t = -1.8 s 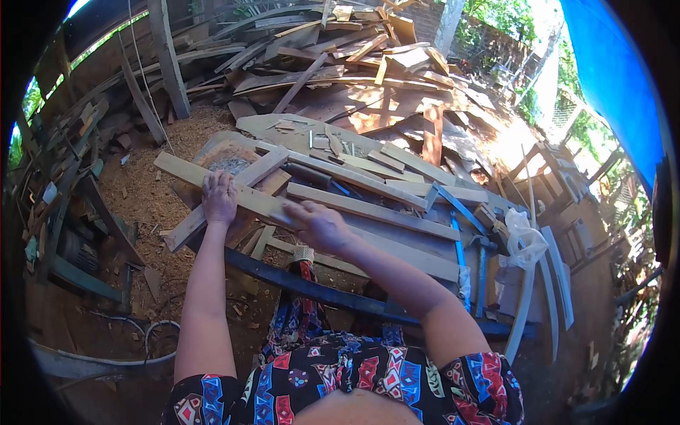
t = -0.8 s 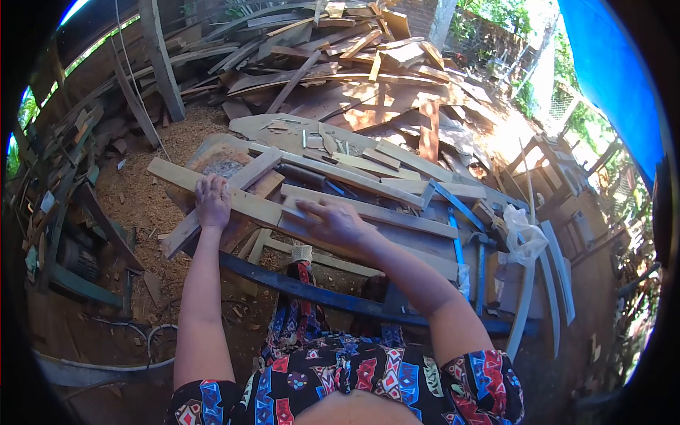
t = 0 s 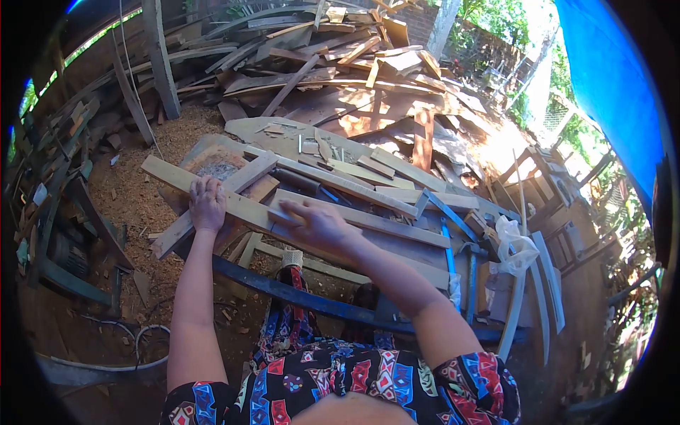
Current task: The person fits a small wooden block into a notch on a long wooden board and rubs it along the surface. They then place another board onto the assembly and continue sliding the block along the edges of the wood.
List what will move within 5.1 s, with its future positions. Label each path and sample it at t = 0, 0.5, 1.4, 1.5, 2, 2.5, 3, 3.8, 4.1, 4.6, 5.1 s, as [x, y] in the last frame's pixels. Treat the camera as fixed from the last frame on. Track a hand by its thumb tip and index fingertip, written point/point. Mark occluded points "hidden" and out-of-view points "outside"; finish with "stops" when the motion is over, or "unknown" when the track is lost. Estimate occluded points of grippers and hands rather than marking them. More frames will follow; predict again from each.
small wooden sanding block: [297, 222] [368, 244] [318, 233] [358, 247] [325, 235] [306, 230] [361, 255] [337, 251] [314, 242] [280, 221] [280, 221]
long pale wooden board: [278, 220] [293, 229] [289, 228] [296, 232] [291, 229] [286, 225] [293, 229] [292, 228] [287, 228] [286, 230] [293, 235]
right hand: [296, 226]/[288, 203] [365, 260]/[363, 232] [310, 248]/[308, 219] [354, 265]/[353, 236] [324, 253]/[320, 223] [305, 247]/[300, 220] [361, 267]/[355, 244] [343, 269]/[329, 248] [321, 257]/[307, 236] [279, 237]/[280, 206] unknown

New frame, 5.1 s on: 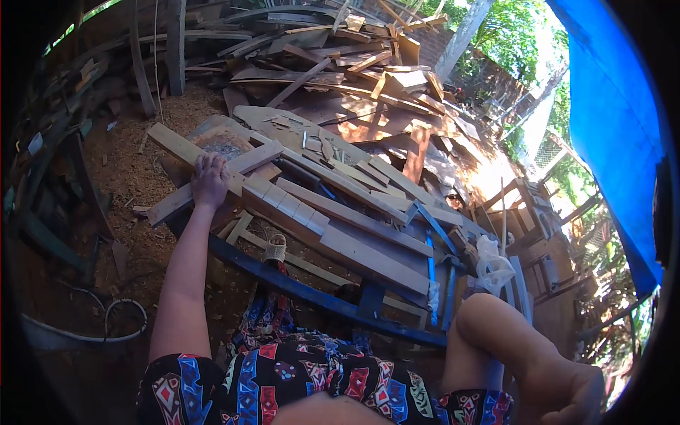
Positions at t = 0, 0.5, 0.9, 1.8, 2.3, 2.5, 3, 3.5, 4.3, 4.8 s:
small wooden sanding block: [285, 205] [285, 205] [285, 205] [285, 205] [285, 205] [285, 205] [285, 205] [285, 205] [285, 205] [344, 239]

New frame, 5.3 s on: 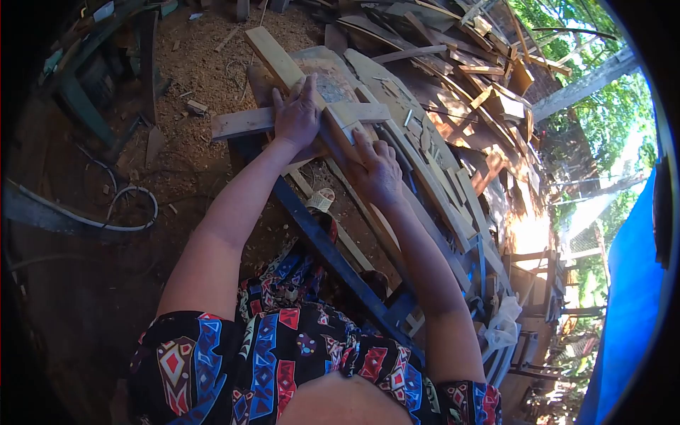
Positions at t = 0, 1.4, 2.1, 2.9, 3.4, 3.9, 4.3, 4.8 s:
small wooden sanding block: [351, 136] [414, 259] [377, 172] [352, 139] [450, 282] [373, 167] [430, 279] [356, 173]
long pale wooden board: [356, 175] [365, 183] [355, 170] [347, 159] [365, 187] [357, 183] [362, 184] [364, 186]
left hand: [314, 104]/[315, 76] [302, 90]/[292, 69] stops
right hand: [352, 163]/[360, 133] [410, 286]/[419, 264] [382, 202]/[387, 173] [357, 167]/[361, 138] [444, 303]/[457, 282] [383, 200]/[387, 172] [428, 306]/[439, 287] [366, 203]/[364, 178]

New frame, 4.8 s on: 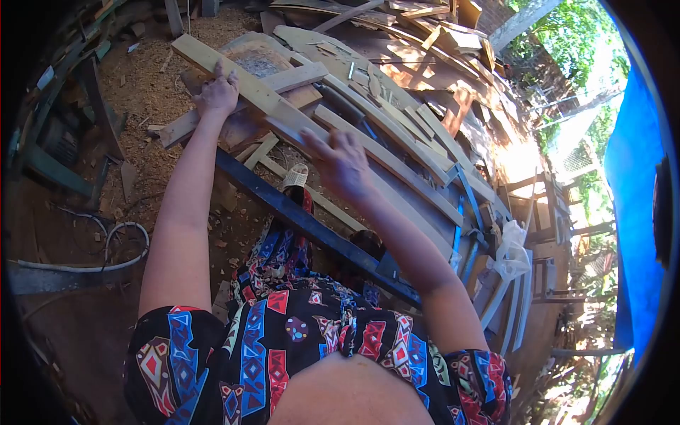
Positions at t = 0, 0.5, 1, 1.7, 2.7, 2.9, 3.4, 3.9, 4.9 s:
small wooden sanding block: [301, 133] [416, 216] [304, 107] [428, 202] [400, 207] [344, 163] [374, 176] [387, 174] [407, 189]
long pale wooden board: [321, 147] [323, 148] [308, 137] [321, 145] [322, 145] [314, 139] [319, 141] stops
right hand: [317, 157]/[305, 134] [419, 243]/[422, 223] [315, 130]/[310, 104] [429, 229]/[435, 205] [405, 235]/[408, 211] [360, 195]/[355, 168] [385, 204]/[388, 179] [397, 198]/[398, 172] [410, 217]/[416, 191]

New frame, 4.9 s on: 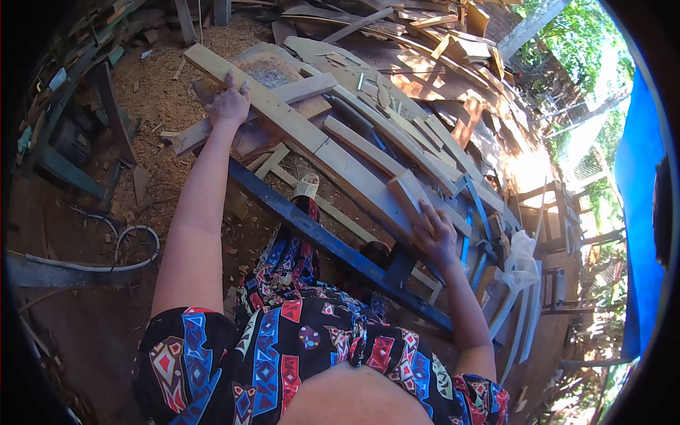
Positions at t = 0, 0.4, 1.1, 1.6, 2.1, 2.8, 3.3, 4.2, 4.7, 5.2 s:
small wooden sanding block: [414, 200] [325, 137] [364, 172] [343, 156] [446, 239] [488, 258] [504, 242] [380, 185] [351, 153] [336, 141]
long pale wooden board: [329, 152] [322, 156] [319, 153] [317, 151] [338, 164] [364, 155] [384, 199] [347, 160] [333, 146] [332, 147]
right hand: [417, 228]/[423, 202] [337, 161]/[335, 134] [372, 202]/[373, 175] [354, 185]/[354, 158] [434, 264]/[452, 244] [472, 279]/[494, 264] [486, 270]/[514, 253] [386, 215]/[393, 186] [359, 184]/[362, 153] [345, 173]/[343, 140]

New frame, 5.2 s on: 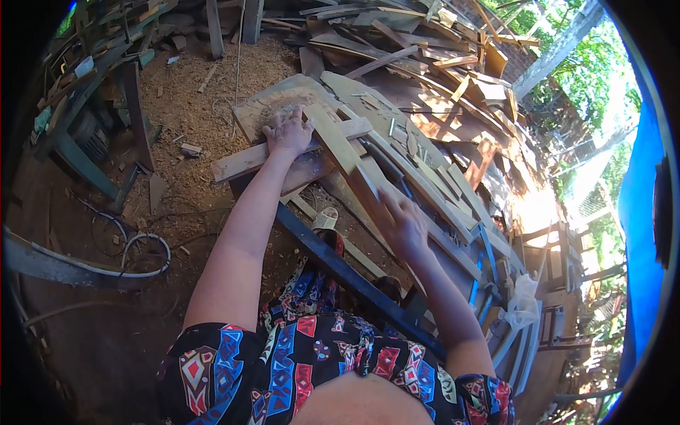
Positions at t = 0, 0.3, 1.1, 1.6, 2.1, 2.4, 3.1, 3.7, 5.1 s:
small wooden sanding block: [376, 191] [381, 203] [403, 210] [328, 116] [372, 187] [322, 120] [379, 199] [326, 116] [388, 189]
right hand: [381, 221]/[383, 192] [384, 232]/[386, 203] [404, 240]/[410, 213] [332, 134]/[333, 109] [377, 218]/[379, 189] [328, 141]/[327, 115] [384, 228]/[387, 199] [332, 131]/[333, 109] [390, 218]/[396, 190]

